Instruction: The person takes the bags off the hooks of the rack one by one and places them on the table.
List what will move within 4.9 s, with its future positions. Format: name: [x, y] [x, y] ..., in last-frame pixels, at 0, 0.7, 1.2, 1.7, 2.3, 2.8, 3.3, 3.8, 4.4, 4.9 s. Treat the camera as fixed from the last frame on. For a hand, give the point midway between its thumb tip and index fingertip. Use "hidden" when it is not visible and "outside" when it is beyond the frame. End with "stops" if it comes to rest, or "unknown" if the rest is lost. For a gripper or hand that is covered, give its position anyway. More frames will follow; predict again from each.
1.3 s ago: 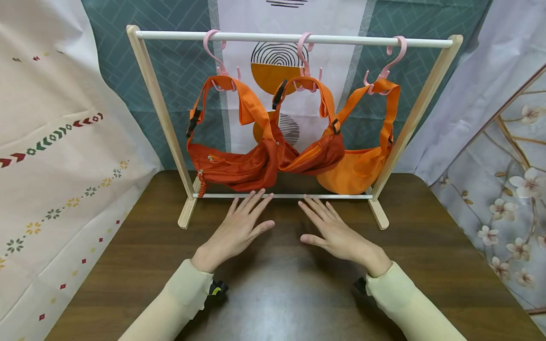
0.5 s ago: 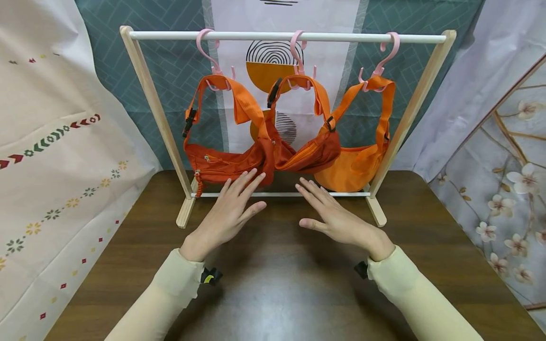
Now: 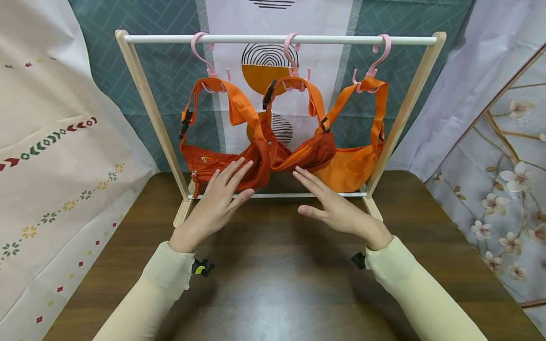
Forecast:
left hand: [250, 177] [242, 150] [240, 137] [236, 130] [223, 107] [217, 91] [214, 71] [214, 57] [214, 50] [210, 50]
right hand: [294, 190] [291, 170] [290, 160] [287, 154] [278, 140] [273, 135] [271, 132] [267, 130] [258, 127] [251, 123]

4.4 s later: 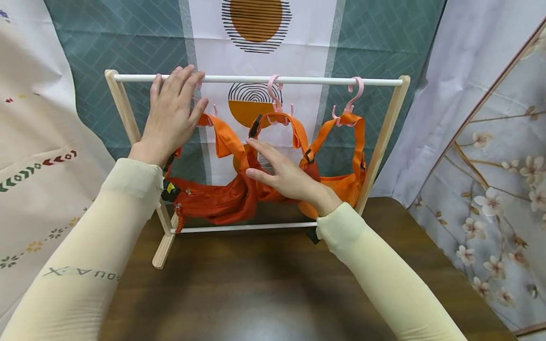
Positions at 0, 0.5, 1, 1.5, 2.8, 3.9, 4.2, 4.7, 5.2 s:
dark orange waist bag: [216, 202] [216, 202] [216, 202] [214, 204] [220, 204] [227, 222] [229, 223] [235, 221] [237, 220]
left hand: [202, 86] [198, 86] [194, 86] [195, 86] [196, 85] [196, 85] [194, 84] [185, 125] [203, 188]
right hand: [245, 156] [237, 152] [229, 149] [217, 134] [221, 121] [201, 109] [204, 115] [213, 117] [219, 119]

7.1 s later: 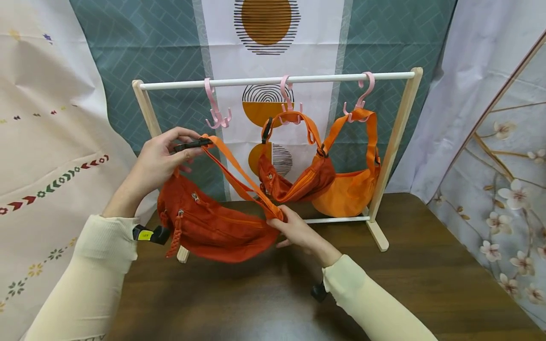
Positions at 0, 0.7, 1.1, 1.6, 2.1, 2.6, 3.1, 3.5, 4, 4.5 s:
dark orange waist bag: [215, 229] [210, 248] [209, 253] [204, 262] [204, 270] [202, 270] [197, 273] [193, 273] stops
left hand: [198, 145] [172, 171] [167, 191] [161, 206] [163, 221] [159, 228] [149, 231] [145, 231] unknown
right hand: [264, 218] [260, 223] [256, 229] [248, 231] [250, 236] [252, 239] [246, 244] stops

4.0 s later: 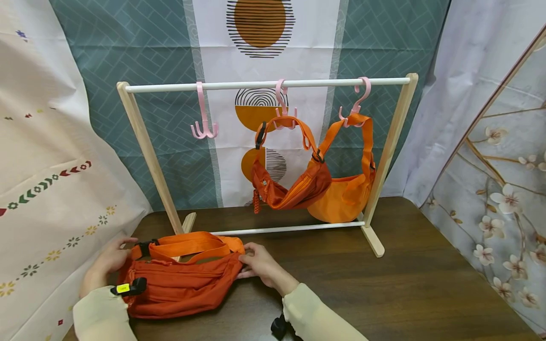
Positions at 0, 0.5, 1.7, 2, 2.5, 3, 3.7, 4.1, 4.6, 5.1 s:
right hand: [233, 256] [236, 253] [258, 215] [277, 202] [296, 191] [316, 158] [308, 108] [296, 94] [279, 85] [271, 84]

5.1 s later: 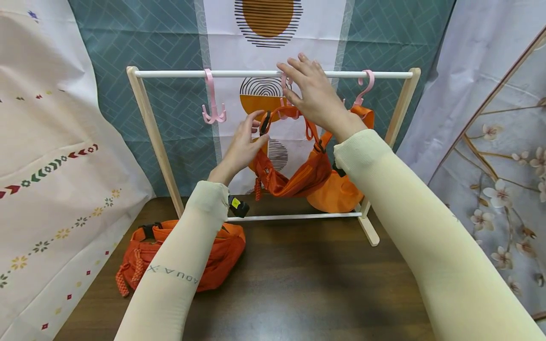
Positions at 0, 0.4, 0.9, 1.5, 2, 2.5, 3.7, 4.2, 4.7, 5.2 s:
dark orange waist bag: [293, 179] [292, 181] [283, 178] [280, 175] [272, 186] [269, 191] [269, 196] [283, 202] [302, 215] [307, 222]
left hand: [265, 122] [264, 128] [255, 118] [261, 97] [273, 112] [262, 116] [253, 119] [242, 145] [257, 179] [265, 201]
right hand: [278, 76] [277, 76] [277, 76] [278, 76] [280, 76] [298, 104] [304, 188] [329, 181] [349, 179] [353, 183]

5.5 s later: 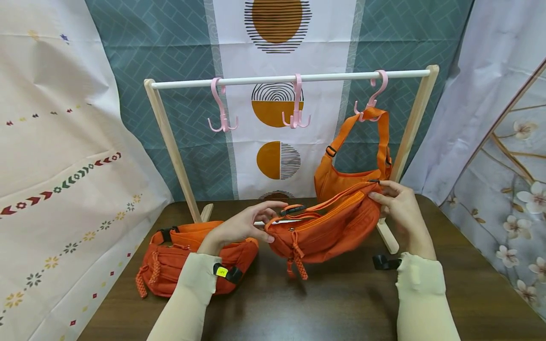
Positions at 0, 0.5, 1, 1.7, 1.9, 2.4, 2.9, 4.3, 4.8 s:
dark orange waist bag: [324, 230] [319, 240] [311, 246] stops
left hand: [278, 221] [272, 218] [267, 224] [269, 224] [270, 225] [273, 226] [276, 229] [274, 205] [277, 204]
right hand: [368, 189] [365, 204] [354, 217] [356, 224] [357, 225] [356, 227] [355, 231] [351, 199] [350, 188]

